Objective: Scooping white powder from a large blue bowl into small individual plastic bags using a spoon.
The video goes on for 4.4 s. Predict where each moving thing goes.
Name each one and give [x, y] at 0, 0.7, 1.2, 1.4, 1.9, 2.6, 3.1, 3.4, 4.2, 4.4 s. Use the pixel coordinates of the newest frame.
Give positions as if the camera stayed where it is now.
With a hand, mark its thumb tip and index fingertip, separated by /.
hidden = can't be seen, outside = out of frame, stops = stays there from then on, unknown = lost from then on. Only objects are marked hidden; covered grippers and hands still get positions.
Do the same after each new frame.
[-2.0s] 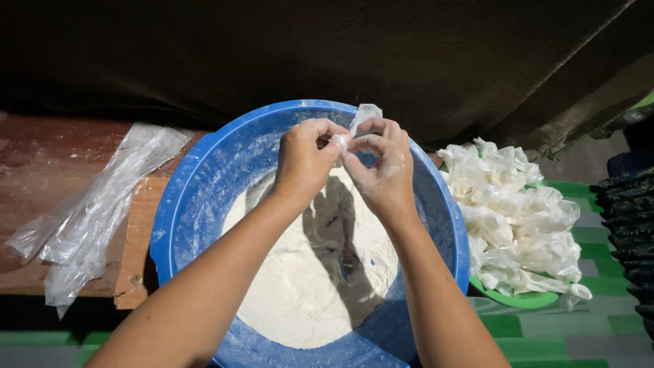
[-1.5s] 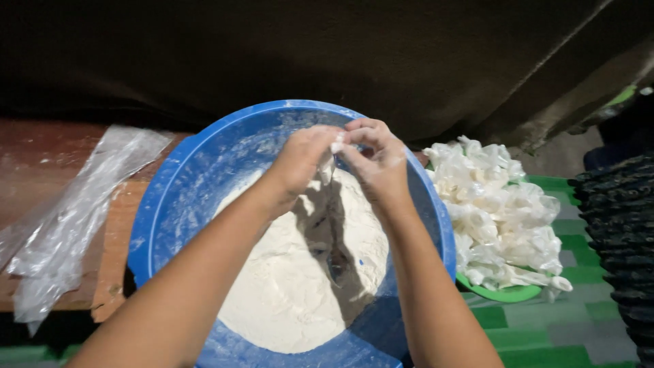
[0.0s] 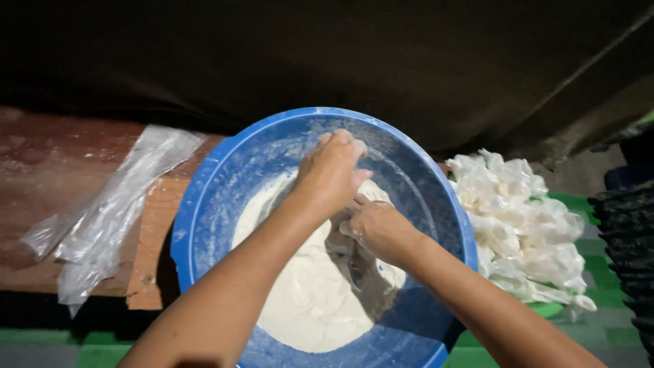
metal spoon: [355, 256] [372, 157] [348, 225] [361, 239] [363, 240] [363, 246] [364, 249] [361, 251] [331, 211] [330, 211]
narrow clear plastic bag: hidden hidden hidden hidden [84, 179] [76, 191] [48, 180] [66, 163] [333, 163] [331, 162]
left hand: [367, 175]/[364, 159] [367, 148]/[363, 141] [214, 69]/[217, 52] [139, 201]/[107, 170] [74, 168]/[58, 171] [67, 178]/[62, 184] [27, 152]/[22, 157] [45, 138]/[33, 119] [311, 138]/[310, 121] [304, 147]/[297, 128]
right hand: [354, 227]/[358, 237] [383, 180]/[385, 181] [368, 227]/[359, 229] [388, 248]/[375, 240] [386, 250]/[370, 246] [384, 254]/[373, 252] [388, 260]/[373, 257] [385, 262]/[375, 253] [347, 202]/[342, 191] [351, 195]/[352, 198]

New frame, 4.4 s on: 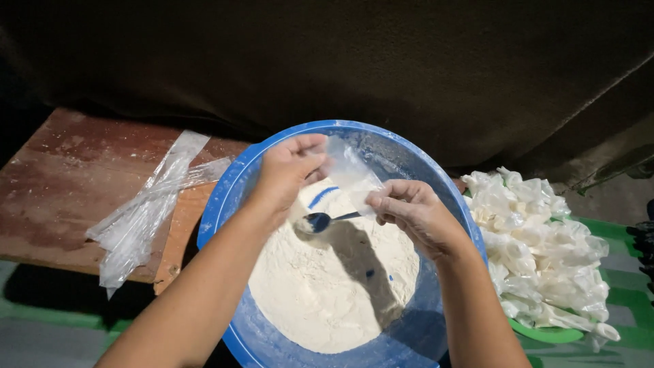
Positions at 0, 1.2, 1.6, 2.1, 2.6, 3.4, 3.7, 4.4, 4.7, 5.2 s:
metal spoon: [345, 216] [384, 201] [378, 202] [380, 201] [382, 203] [331, 194] [375, 195] [426, 176] [418, 172] [385, 158]
narrow clear plastic bag: [349, 172] [384, 188] [382, 180] [384, 185] [384, 183] [346, 137] [343, 149] [357, 181] [360, 182] [363, 181]
left hand: [325, 156]/[320, 138] [378, 193]/[380, 192] [372, 174]/[372, 172] [372, 183]/[384, 180] [380, 172]/[388, 172] [330, 110]/[341, 104] [333, 127]/[343, 119] [349, 184]/[359, 180] [351, 183]/[363, 177] [349, 172]/[368, 165]
right hand: [367, 204]/[368, 206] [385, 185]/[385, 188] [391, 185]/[391, 186] [391, 187]/[393, 187] [395, 194]/[394, 192] [350, 190]/[346, 181] [400, 168]/[388, 160] [484, 156]/[476, 149] [467, 155]/[463, 150] [397, 136]/[390, 132]

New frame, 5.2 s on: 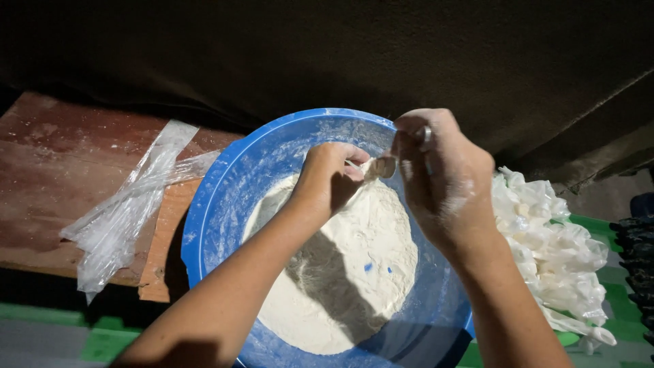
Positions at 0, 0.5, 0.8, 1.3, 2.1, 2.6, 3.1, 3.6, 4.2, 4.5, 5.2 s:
metal spoon: [393, 158] [393, 170] [427, 156] [387, 189] [364, 154] [377, 198] [428, 155] [387, 198] [344, 259] stops
narrow clear plastic bag: [362, 179] [361, 185] [359, 186] [359, 161] [359, 166] [352, 164] [356, 173] [353, 163] [382, 159] [385, 176] [380, 192]
left hand: [348, 169]/[368, 162] [361, 176]/[373, 166] [348, 178]/[359, 176] [352, 160]/[359, 155] [356, 174]/[368, 157] [345, 164]/[354, 152] [344, 173]/[356, 163] [341, 167]/[357, 150] [394, 185]/[386, 129] [390, 191]/[382, 180] [374, 185]/[388, 188]
right hand: [408, 135]/[400, 130] [408, 147]/[402, 147] [451, 114]/[439, 109] [402, 148]/[396, 153] [382, 119]/[379, 118] [393, 165]/[386, 173] [480, 122]/[470, 124] [400, 161]/[397, 163] [395, 163]/[395, 160] [449, 134]/[445, 127] [448, 159]/[441, 148]

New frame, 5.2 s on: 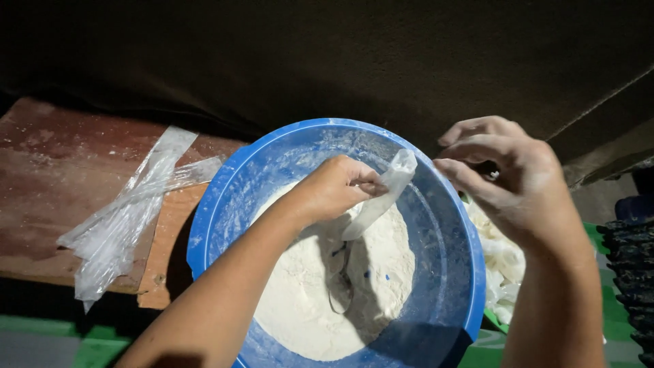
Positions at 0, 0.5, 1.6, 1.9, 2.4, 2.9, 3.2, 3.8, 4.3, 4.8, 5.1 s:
narrow clear plastic bag: [378, 199] [375, 198] [426, 161] [447, 150] [394, 171] [390, 188] [398, 170] [409, 165] [429, 136] [403, 175] [389, 182]
left hand: [373, 193]/[386, 196] [375, 189]/[375, 199] [378, 212]/[381, 198] [359, 204]/[364, 207] [332, 201]/[356, 185] [330, 194]/[384, 172] [403, 184]/[409, 191] [378, 193]/[385, 206] [379, 195]/[375, 211] [359, 211]/[358, 228] [389, 204]/[371, 200]
right hand: [445, 168]/[438, 158] [412, 174]/[416, 171] [510, 91]/[525, 85] [561, 71]/[568, 59] [454, 135]/[481, 143] [443, 147]/[451, 138] [437, 141]/[442, 136] [409, 128]/[397, 154] [377, 151]/[365, 157] [421, 112]/[409, 147] [401, 142]/[399, 161]

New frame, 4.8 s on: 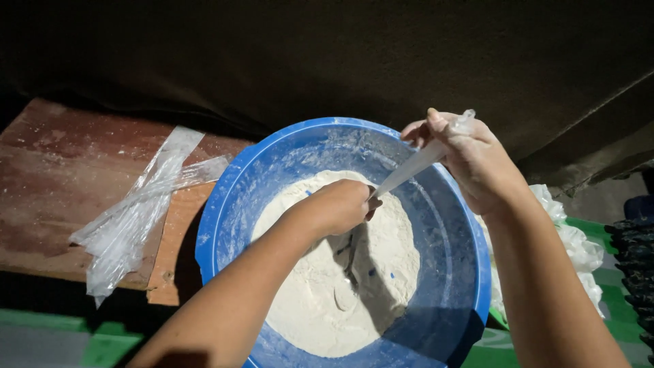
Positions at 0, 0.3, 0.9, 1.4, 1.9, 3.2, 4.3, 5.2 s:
metal spoon: [349, 266] [349, 266] [349, 266] [349, 266] [349, 266] [349, 266] [349, 266] [376, 261]
narrow clear plastic bag: [407, 171] [393, 179] [359, 176] [372, 185] [367, 176] [366, 185] [518, 217] hidden
left hand: [364, 208]/[363, 225] [394, 200]/[375, 196] [374, 150]/[374, 142] [378, 186]/[370, 190] [361, 173]/[371, 172] [375, 166]/[376, 175] [379, 192]/[375, 167] [145, 170]/[143, 150]
right hand: [425, 108]/[413, 143] [405, 138]/[404, 157] [363, 211]/[361, 212] [389, 168]/[388, 167] [379, 184]/[379, 186] [380, 179]/[389, 173] [501, 212]/[503, 203] [404, 265]/[406, 269]

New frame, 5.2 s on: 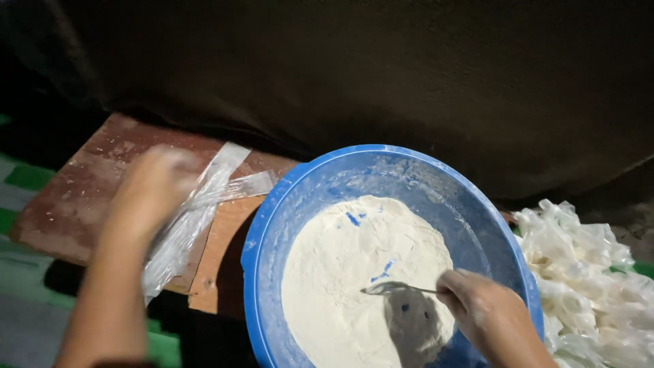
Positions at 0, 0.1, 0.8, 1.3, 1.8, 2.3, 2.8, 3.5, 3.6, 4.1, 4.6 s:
metal spoon: [414, 289] [419, 291] [412, 290] [409, 292] [408, 295] [407, 295] [426, 293] [495, 224] [494, 224] [482, 229] [465, 218]
narrow clear plastic bag: [209, 196] [204, 198] [128, 164] [262, 91] [285, 151] [178, 57] [322, 204] [334, 212] [334, 213] [334, 215] [329, 216]
left hand: [200, 181]/[200, 163] [181, 207]/[175, 182] [74, 166]/[58, 134] [277, 66]/[265, 52] [273, 102]/[298, 108] [145, 23]/[150, 25] [384, 214]/[392, 215] [395, 223]/[387, 220] [397, 225]/[384, 218] [398, 229]/[389, 211] [398, 228]/[402, 211]
right hand: [442, 295]/[444, 301] [448, 302]/[446, 306] [443, 302]/[434, 302] [439, 308]/[426, 302] [438, 309]/[422, 303] [434, 308]/[421, 301] [456, 305]/[440, 296] [541, 242]/[521, 230] [541, 242]/[520, 229] [530, 243]/[506, 232] [508, 234]/[490, 224]

